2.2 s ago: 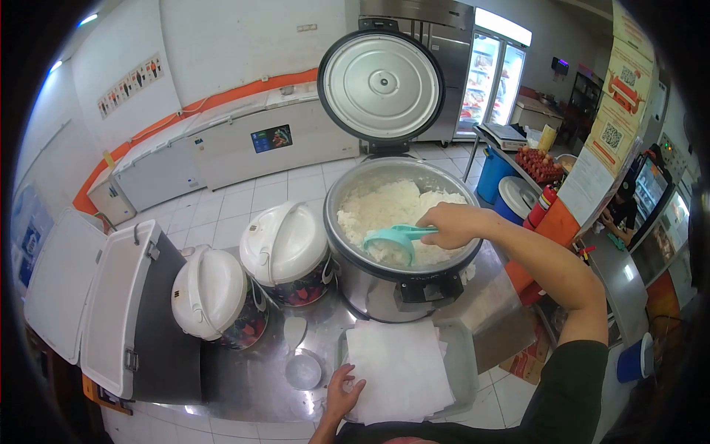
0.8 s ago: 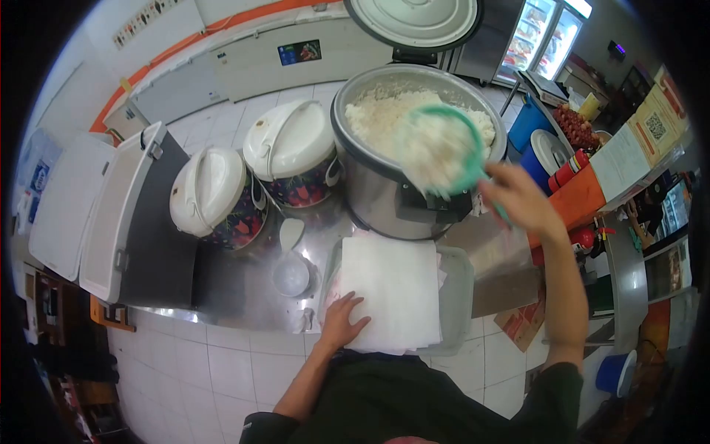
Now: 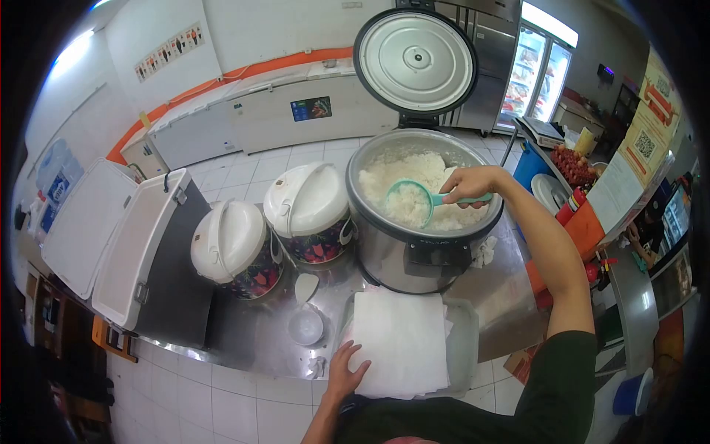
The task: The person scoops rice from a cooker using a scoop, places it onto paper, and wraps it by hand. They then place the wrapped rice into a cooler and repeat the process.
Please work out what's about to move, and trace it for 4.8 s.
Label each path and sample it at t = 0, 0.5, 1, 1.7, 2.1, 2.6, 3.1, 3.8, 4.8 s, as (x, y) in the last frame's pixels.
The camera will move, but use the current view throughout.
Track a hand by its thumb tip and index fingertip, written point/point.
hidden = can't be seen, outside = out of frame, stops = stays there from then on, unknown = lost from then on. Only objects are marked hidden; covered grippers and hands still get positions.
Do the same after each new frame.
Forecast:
teal rice scoop: (415, 202) (450, 256) (401, 343) (400, 347) (395, 341) (441, 322) (462, 323) stops
round portion of rice: (407, 205) (444, 257) hidden hidden hidden (398, 341) (398, 341) (398, 341) hidden
left hand: (370, 361)/(360, 345) (374, 364)/(366, 343) (373, 367)/(366, 345) (377, 362)/(379, 319) (377, 363)/(378, 320) (382, 372)/(376, 330) (370, 383)/(369, 379) (370, 380)/(372, 376) (365, 348)/(367, 351)
right hand: (446, 199)/(448, 204) (474, 276)/(461, 280) (426, 355)/(419, 338) (408, 353)/(415, 343) (401, 348)/(410, 339) (442, 329)/(439, 334) (456, 345)/(466, 334) (421, 378)/(423, 376) (445, 331)/(449, 326)

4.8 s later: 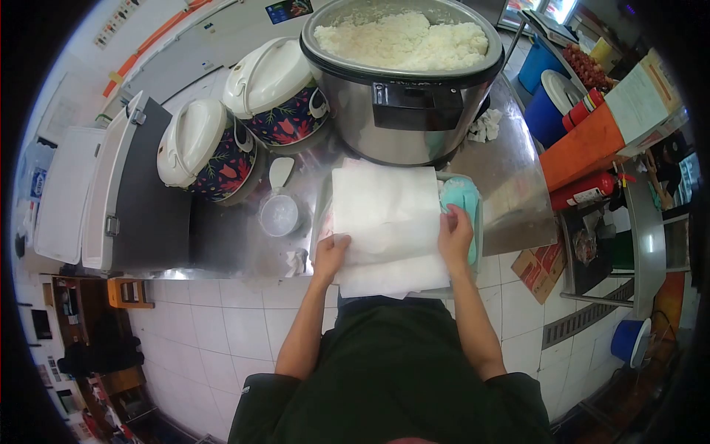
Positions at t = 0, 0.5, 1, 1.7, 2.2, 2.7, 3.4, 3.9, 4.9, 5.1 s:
white paper rice wrapper: (390, 231) (392, 216) (392, 219) (392, 234) (393, 243) stops
left hand: (348, 234)/(351, 239) (385, 202)/(379, 182) (389, 210)/(387, 207) (392, 240)/(392, 238) (391, 256)/(396, 247) (370, 265)/(375, 253) (366, 249)/(369, 245) (367, 242)/(367, 241) (366, 247)/(368, 246) (365, 248)/(369, 246)
right hand: (442, 212)/(446, 207) (377, 274)/(385, 237) (375, 270)/(384, 233) (378, 278)/(389, 243) (412, 265)/(406, 250) (421, 254)/(419, 252) (421, 242)/(421, 241) (420, 240)/(415, 224) (415, 237)/(416, 239) (416, 237)/(419, 237)

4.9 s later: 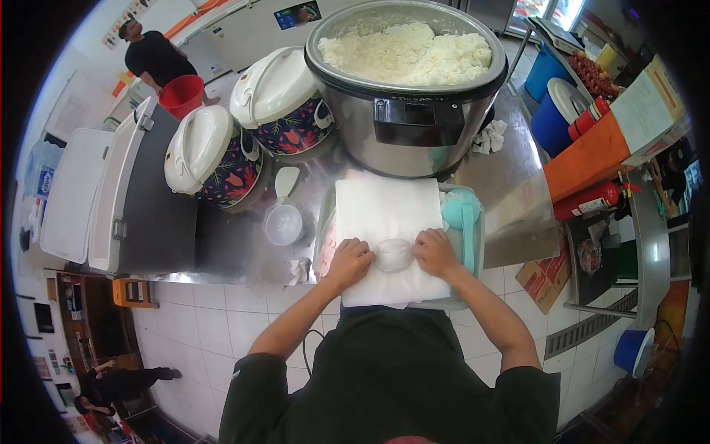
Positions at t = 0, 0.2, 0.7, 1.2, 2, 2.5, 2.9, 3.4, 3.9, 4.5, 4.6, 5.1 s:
white paper rice wrapper: (393, 255) (394, 254) (394, 255) (393, 256) (395, 251) (370, 257) (328, 257) (187, 308) (87, 279) (154, 203) (159, 207) (162, 205)
left hand: (369, 258)/(370, 257) (367, 259)/(371, 257) (364, 263)/(371, 256) (371, 254)/(372, 245) (374, 243)/(368, 223) (363, 243)/(367, 228) (330, 250)/(318, 234) (178, 309)/(170, 298) (84, 329)/(82, 298) (178, 347)/(190, 345) (194, 354)/(207, 352) (168, 322)/(177, 321)
right hand: (417, 249)/(418, 251) (417, 249)/(420, 249) (421, 259)/(416, 253) (414, 250)/(412, 242) (420, 243)/(419, 237) (392, 245)/(393, 244) (353, 271)/(342, 241) (197, 318)/(188, 287) (90, 291)/(83, 262) (150, 203)/(159, 195) (153, 209)/(165, 201) (160, 201)/(164, 188)

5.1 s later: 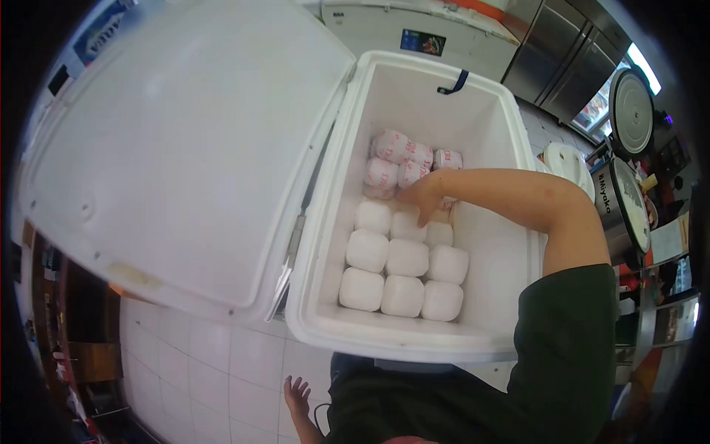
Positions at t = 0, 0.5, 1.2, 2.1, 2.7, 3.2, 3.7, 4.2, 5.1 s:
teal rice scoop: hidden hidden (601, 296) (627, 185) (617, 204) (621, 185) (627, 219) (638, 226) (627, 205)
white paper rice wrapper: (408, 224) (540, 375) hidden hidden hidden hidden hidden hidden hidden
left hand: (285, 377)/(288, 372) (343, 392)/(340, 391) (504, 391)/(499, 384) (602, 288)/(598, 269) (616, 276)/(615, 247) stops
right hand: (419, 220)/(405, 198) (611, 364)/(623, 317) (602, 312)/(610, 306) (640, 197)/(639, 195) (634, 209)/(631, 209) (640, 191)/(635, 183) (645, 226)/(643, 221) (654, 234)/(650, 230) (644, 213)/(643, 200)

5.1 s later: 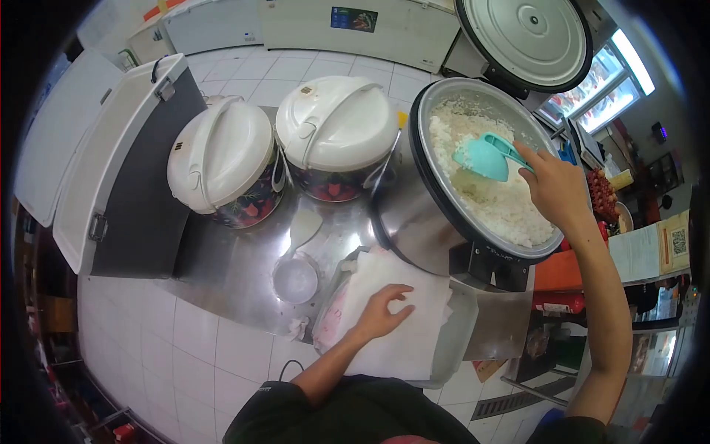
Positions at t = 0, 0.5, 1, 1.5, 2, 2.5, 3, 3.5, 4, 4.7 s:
teal rice scoop: (486, 157) (481, 159) (495, 156) (479, 153) (481, 184) (498, 161) (472, 154) (492, 192) (502, 188) (493, 154)
left hand: (411, 306)/(410, 285) (347, 263)/(358, 255) (463, 205)/(477, 173) (448, 161)/(454, 134) (402, 247)/(396, 211) (441, 249)/(411, 208) (435, 285)/(413, 242) (443, 296)/(420, 245) stops
right hand: (526, 170)/(518, 141) (511, 169)/(512, 161) (523, 168)/(524, 161) (513, 168)/(514, 163) (520, 207)/(513, 194) (542, 174)/(535, 144) (502, 169)/(502, 163) (530, 212)/(528, 203) (541, 201)/(528, 180) (528, 164)/(521, 153)

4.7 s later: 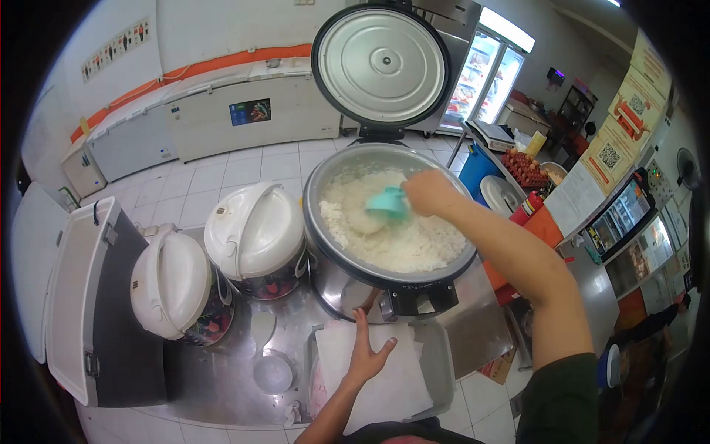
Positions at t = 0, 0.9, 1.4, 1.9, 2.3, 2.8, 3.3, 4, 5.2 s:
teal rice scoop: (387, 203) (395, 234) (389, 239) (385, 242) (385, 240) (480, 295) (403, 365) (386, 373) (378, 381)
round portion of rice: hidden hidden hidden (377, 255) (376, 245) (495, 290) (395, 365) hidden hidden
right hand: (419, 197)/(412, 189) (433, 233)/(426, 225) (429, 236)/(414, 223) (423, 245)/(413, 234) (419, 234)/(414, 237) (490, 320)/(477, 288) (419, 378)/(413, 370) (413, 376)/(403, 360) (389, 386)/(399, 374)

